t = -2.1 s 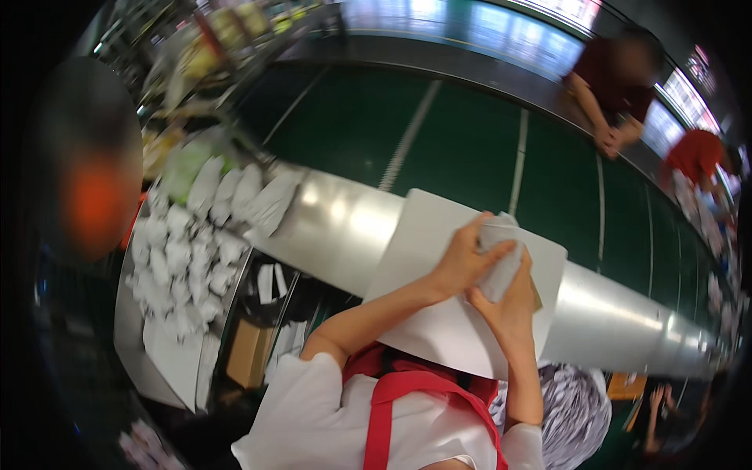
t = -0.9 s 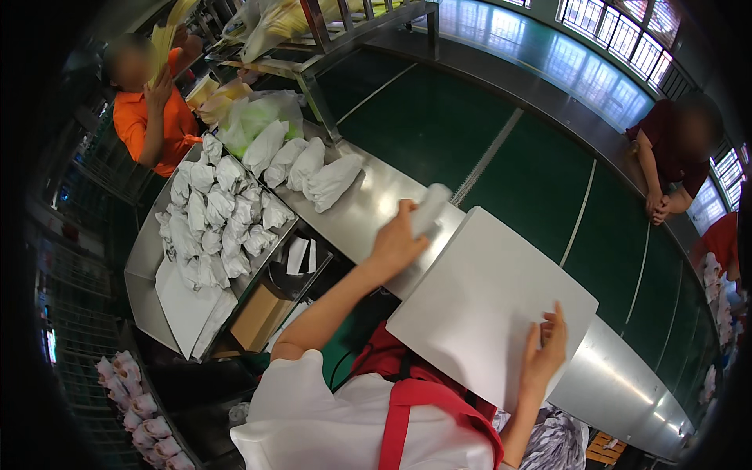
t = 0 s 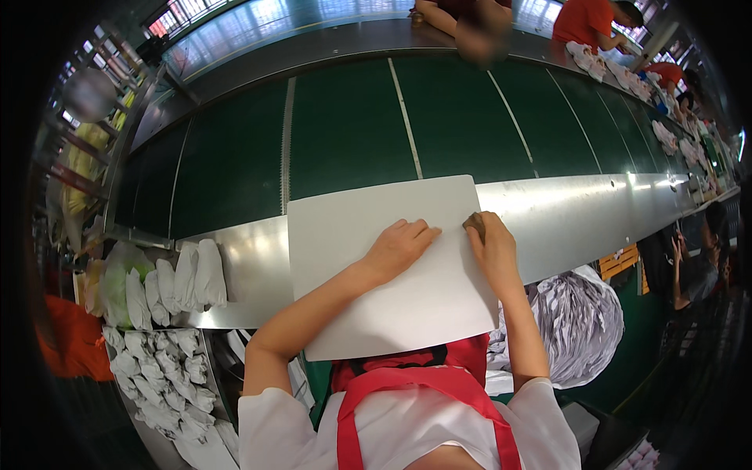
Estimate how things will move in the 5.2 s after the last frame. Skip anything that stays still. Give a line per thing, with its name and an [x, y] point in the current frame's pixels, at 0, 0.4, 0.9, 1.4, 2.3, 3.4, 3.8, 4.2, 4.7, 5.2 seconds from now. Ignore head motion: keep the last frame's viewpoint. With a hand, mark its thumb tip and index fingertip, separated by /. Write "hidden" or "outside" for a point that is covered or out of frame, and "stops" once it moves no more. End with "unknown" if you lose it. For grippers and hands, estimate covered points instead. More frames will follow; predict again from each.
small brown block: [475, 224] [461, 229] [453, 232] stops
white wrapping paper sheet: [388, 268] [391, 285] [379, 298] [367, 291] [383, 295] [391, 302] [366, 329] [374, 292] stops
crumpled lilac-white paper: hidden hidden hidden [485, 339] [605, 224] [409, 216] [408, 300] [339, 214] stops
left hand: [425, 248]/[432, 237] [415, 250]/[419, 249] [410, 249]/[412, 250] [398, 245]/[403, 245] [424, 251]/[420, 253] [408, 251]/[413, 249] [386, 267]/[387, 268] [392, 226]/[395, 225] stops
right hand: [471, 230]/[475, 220] [453, 237]/[458, 224] [556, 296]/[540, 299] [484, 323]/[486, 325] [629, 189]/[627, 180] [475, 221]/[465, 217] [501, 307]/[489, 305] [488, 326]/[490, 324] [486, 333]/[488, 332] [507, 305]/[512, 301]

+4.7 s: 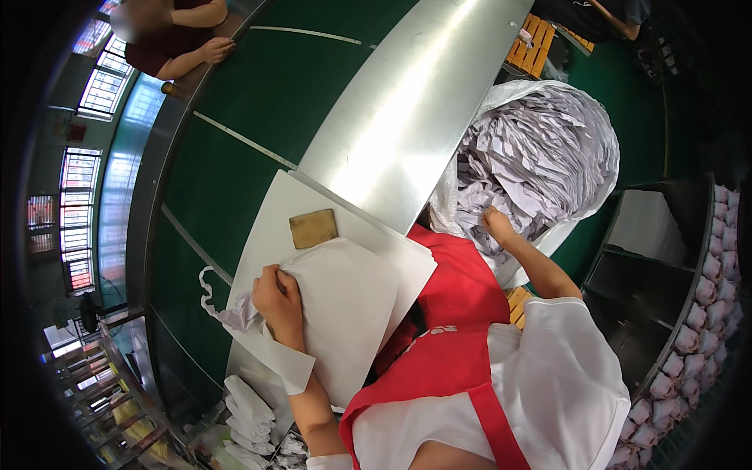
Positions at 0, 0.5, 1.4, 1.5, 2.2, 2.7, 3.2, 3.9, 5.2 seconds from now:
white wrapping paper sheet: [331, 315] [329, 317] [309, 365] [301, 368] [296, 361] [268, 382] [227, 415] [237, 314] [267, 346]
crumpled lilac-white paper: [239, 313] [238, 314] [227, 326] [225, 336] [223, 353] [190, 318] [175, 368] hidden hidden
crumpled lilac-white paper: hidden [476, 170] [284, 261] [266, 264] [238, 224] [222, 290] [188, 321] hidden hidden
left hand: [279, 274]/[280, 270] [279, 271]/[280, 267] [271, 289]/[258, 284] [254, 296]/[249, 294] [236, 308]/[245, 311] [228, 307]/[229, 313] [193, 331]/[168, 324] [306, 311]/[242, 276] [241, 299]/[254, 267]
right hand: [484, 221]/[485, 218] [475, 183]/[476, 175] [290, 264]/[285, 256] [269, 267]/[260, 229] [248, 176]/[251, 173] [234, 294]/[240, 291] [259, 369]/[176, 334] [253, 291]/[240, 222] [316, 330]/[263, 295]

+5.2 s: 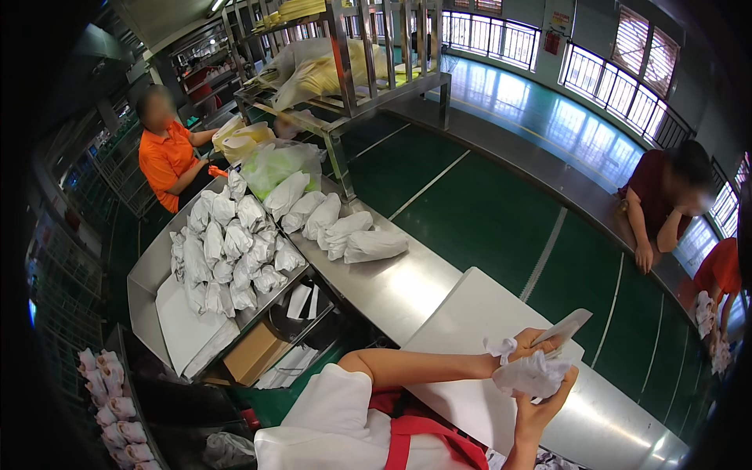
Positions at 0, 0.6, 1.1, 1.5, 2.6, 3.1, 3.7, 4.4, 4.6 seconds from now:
white wrapping paper sheet: [537, 370] [528, 327] [522, 324] [514, 320] [498, 307] [404, 261] [398, 256] stops
white wrapping paper sheet: hidden [496, 362] [496, 362] [496, 362] [496, 362] [496, 362] [496, 362] [473, 380] [458, 366]
left hand: [557, 345]/[560, 348] [525, 333]/[531, 305] [547, 311]/[550, 304] [534, 302]/[541, 302] [489, 331]/[481, 289] [405, 275]/[399, 244] [465, 282]/[474, 263] [519, 366]/[520, 368] [520, 361]/[518, 362]
right hand: [512, 390]/[558, 364] [504, 357]/[563, 335] [492, 345]/[527, 319] [487, 339]/[523, 322] [483, 366]/[516, 338] [550, 382]/[570, 367] [546, 374]/[552, 369] [557, 374]/[564, 371] [557, 371]/[571, 365]

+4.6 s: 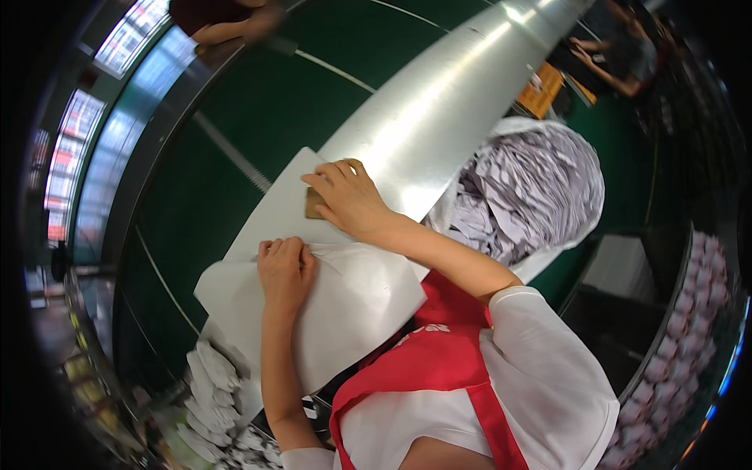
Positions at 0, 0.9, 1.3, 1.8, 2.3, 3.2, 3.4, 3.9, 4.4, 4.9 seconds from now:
white wrapping paper sheet: [317, 311] [312, 310] [324, 306] [329, 319] [336, 312] [323, 311] [328, 315] [320, 322] [293, 317] [297, 237]
crumpled lilac-white paper: hidden [475, 239] [505, 202] [290, 267] [238, 257] [246, 255] [236, 249] [218, 246] [212, 286] hidden
crumpled lilac-white paper: hidden hidden hidden hidden hidden [483, 224] [522, 206] [294, 271] hidden hidden
left hand: [306, 251]/[304, 257] [296, 253]/[298, 260] [302, 251]/[303, 257] [298, 299]/[299, 300] [269, 275]/[266, 289] [260, 275]/[261, 287] [269, 276]/[263, 290] [309, 290]/[293, 307] [231, 294]/[192, 283] [290, 299]/[221, 263]
right hand: [325, 198]/[319, 179] [470, 231]/[480, 215] [528, 187]/[517, 188] [308, 278]/[276, 252] [344, 270]/[327, 254] [493, 221]/[499, 218] [536, 204]/[543, 208] [320, 278]/[317, 266] [307, 374]/[229, 275] [278, 291]/[266, 246]

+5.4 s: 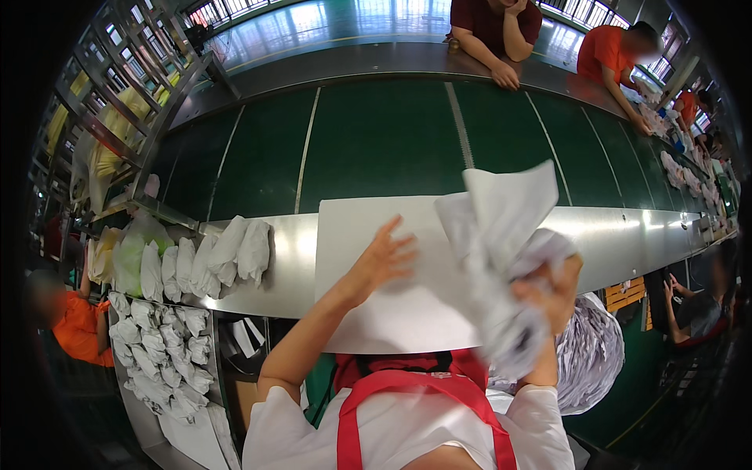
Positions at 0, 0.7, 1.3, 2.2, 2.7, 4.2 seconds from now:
white wrapping paper sheet: [508, 264] [433, 265] [425, 256] [411, 236] [468, 234] [473, 228]
left hand: [398, 241]/[412, 226] [425, 265]/[428, 230] [442, 229]/[423, 214] [292, 346]/[302, 349] [265, 342]/[262, 340] [266, 338]/[261, 337]
right hand: [491, 285]/[497, 275] [441, 298]/[447, 255] [415, 293]/[435, 240] [421, 259]/[428, 234] [471, 262]/[490, 239] [477, 258]/[499, 233]

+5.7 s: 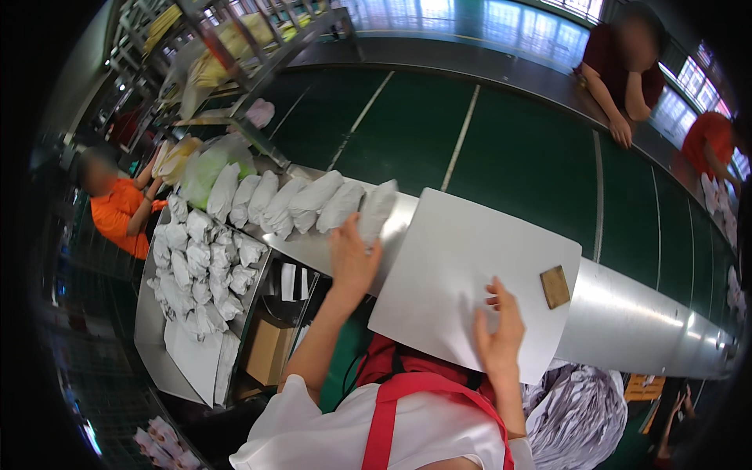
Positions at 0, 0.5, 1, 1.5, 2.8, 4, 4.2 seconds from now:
small brown block: [555, 287] [549, 280] [532, 291] [560, 284] [558, 291] hidden hidden
white wrapping paper sheet: [376, 213] [381, 228] stops
white wrapping paper sheet: [472, 282] [472, 282] [470, 294] [450, 307] [443, 313] [458, 322] [441, 345]
crumpled lilac-white paper: hidden hidden hidden hidden [597, 395] [554, 290] [547, 286]
left hand: [378, 243]/[356, 217] [464, 259]/[468, 241] [515, 285]/[531, 275] [503, 279]/[503, 283] [514, 283]/[525, 283] [499, 304]/[494, 290] [484, 384]/[490, 366]
right hand: [480, 314]/[499, 280] [543, 288]/[567, 268] [531, 297]/[538, 291] [562, 287]/[578, 276] [608, 411]/[610, 397] [608, 293]/[599, 297] [594, 284]/[585, 291]

